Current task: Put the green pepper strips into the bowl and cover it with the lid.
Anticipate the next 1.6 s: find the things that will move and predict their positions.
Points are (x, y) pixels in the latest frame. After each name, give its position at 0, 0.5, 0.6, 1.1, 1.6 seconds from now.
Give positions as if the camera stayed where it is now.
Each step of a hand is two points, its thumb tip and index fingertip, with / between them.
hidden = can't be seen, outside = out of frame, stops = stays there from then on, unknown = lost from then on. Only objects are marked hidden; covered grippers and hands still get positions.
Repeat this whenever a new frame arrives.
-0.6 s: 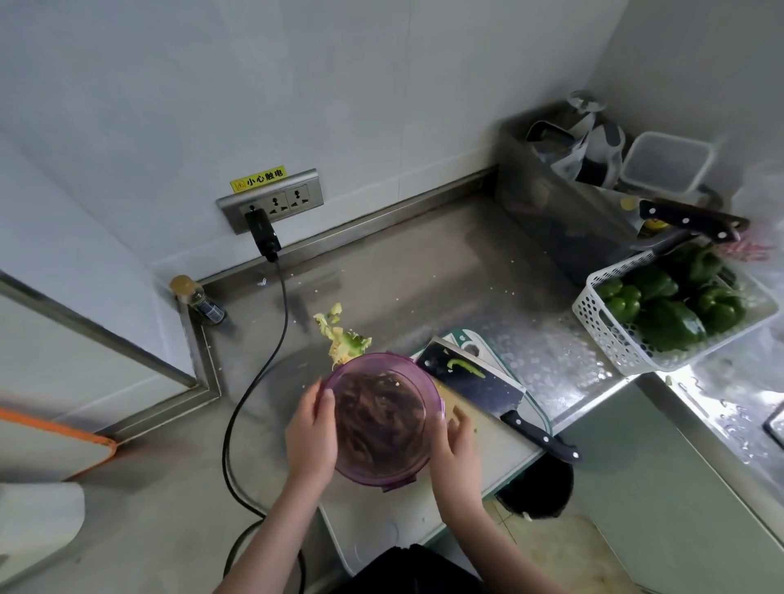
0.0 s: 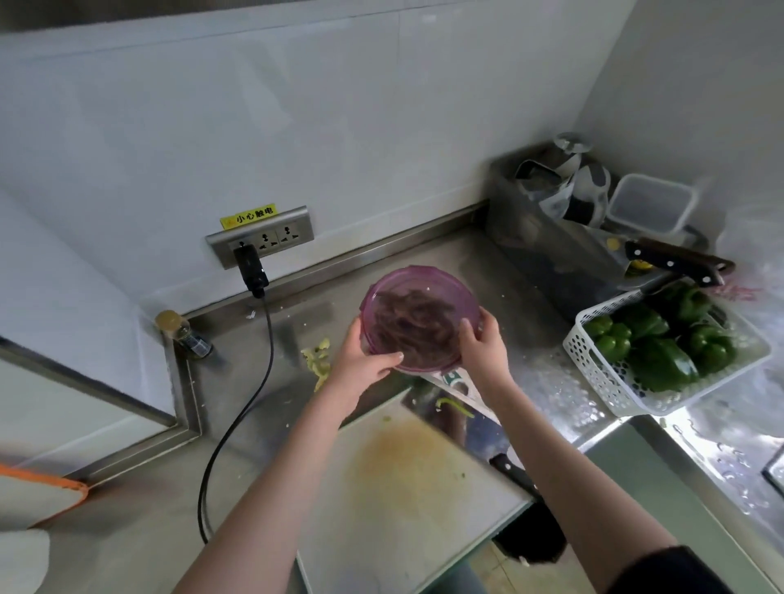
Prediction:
round bowl with purple lid: (419, 320) (404, 311) stops
green pepper strip: (453, 404) (453, 404) (453, 404) (446, 401) (406, 452)
left hand: (405, 361)/(379, 315) (390, 335)/(367, 306) (386, 340)/(368, 317) outside/(371, 515) outside/(344, 515)
right hand: (464, 318)/(477, 307) (436, 313)/(453, 303) (443, 322)/(454, 314) (457, 400)/(463, 385) (435, 433)/(410, 418)

